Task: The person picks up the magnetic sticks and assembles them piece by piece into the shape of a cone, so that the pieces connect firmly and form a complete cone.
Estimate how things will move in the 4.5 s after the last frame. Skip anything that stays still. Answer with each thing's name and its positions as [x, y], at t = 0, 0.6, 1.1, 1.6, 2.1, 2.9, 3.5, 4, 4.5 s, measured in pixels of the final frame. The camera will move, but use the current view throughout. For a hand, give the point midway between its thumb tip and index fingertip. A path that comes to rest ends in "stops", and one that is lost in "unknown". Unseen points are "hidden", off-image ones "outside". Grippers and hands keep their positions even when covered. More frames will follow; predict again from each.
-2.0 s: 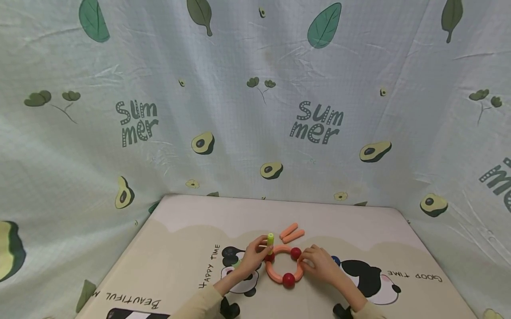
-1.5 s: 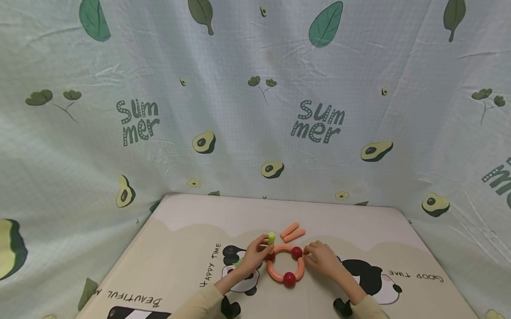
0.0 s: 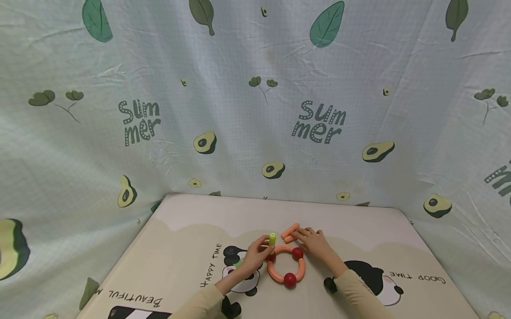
orange magnetic stick: [293, 237] [297, 237] [304, 241] [304, 242] [305, 241] [304, 238] [304, 238] [300, 239] [300, 240]

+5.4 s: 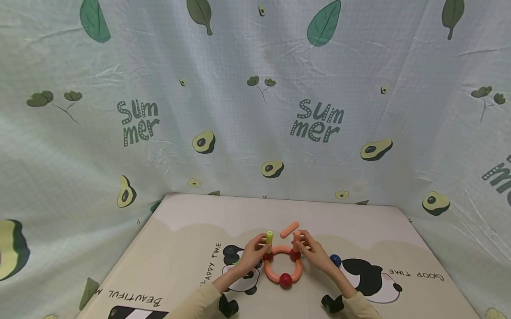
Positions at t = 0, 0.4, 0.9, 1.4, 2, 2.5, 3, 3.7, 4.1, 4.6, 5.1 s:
orange magnetic stick: [289, 229] [289, 229] [289, 229] [289, 229] [289, 229] [288, 230] [292, 232] [300, 229] stops
right hand: [292, 238] [294, 237] [296, 233] [297, 229] [293, 227] [287, 229] [290, 232] [293, 236] [296, 235] [298, 231] [299, 228]

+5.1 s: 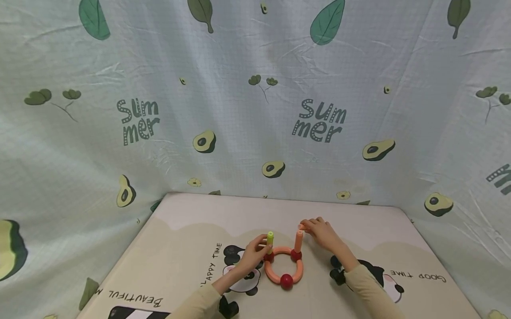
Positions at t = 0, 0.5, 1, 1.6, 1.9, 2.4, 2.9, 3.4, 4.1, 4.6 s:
orange magnetic stick: [304, 228] [306, 226] [309, 230] [307, 237] [299, 244] [288, 251] [286, 259] [286, 265] stops
right hand: [300, 228] [303, 227] [304, 230] [300, 235] [294, 241] [285, 247] [281, 255] [281, 258] [281, 259] [286, 261]

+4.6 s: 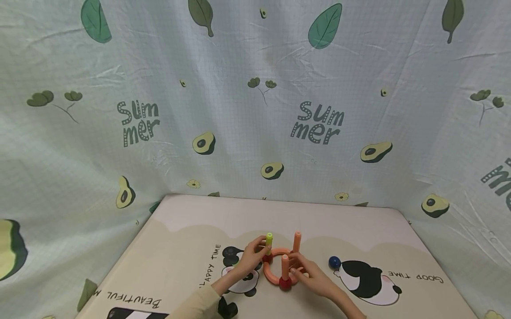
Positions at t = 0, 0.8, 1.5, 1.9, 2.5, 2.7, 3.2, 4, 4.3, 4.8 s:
blue magnetic ball: [335, 263] [335, 263] [335, 263] [334, 262] [333, 262] [333, 263] [334, 262] [328, 254] [326, 250] [318, 244]
right hand: [284, 262] [316, 255] [325, 255] [326, 261] [327, 265] [327, 265] [327, 265] [322, 254] [320, 250] [313, 246]

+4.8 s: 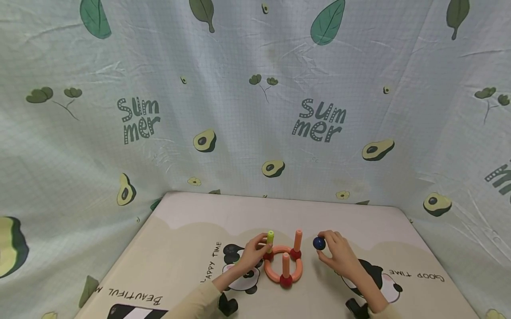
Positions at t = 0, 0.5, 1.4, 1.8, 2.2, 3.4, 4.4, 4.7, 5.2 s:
blue magnetic ball: [319, 243] [310, 236] [290, 229] [283, 227] [279, 227] stops
right hand: [314, 244] [304, 237] [286, 230] [279, 228] [275, 229] [276, 229] [293, 225] [295, 226] [293, 232]

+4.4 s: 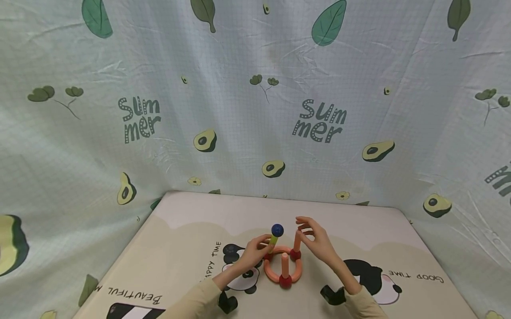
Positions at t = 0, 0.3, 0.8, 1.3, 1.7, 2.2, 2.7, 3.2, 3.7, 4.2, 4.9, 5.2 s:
right hand: [293, 226] [295, 226] [293, 232] [292, 236] [290, 236] [286, 237] [286, 239] [286, 239] [285, 239] [291, 239] [285, 254] [283, 261]

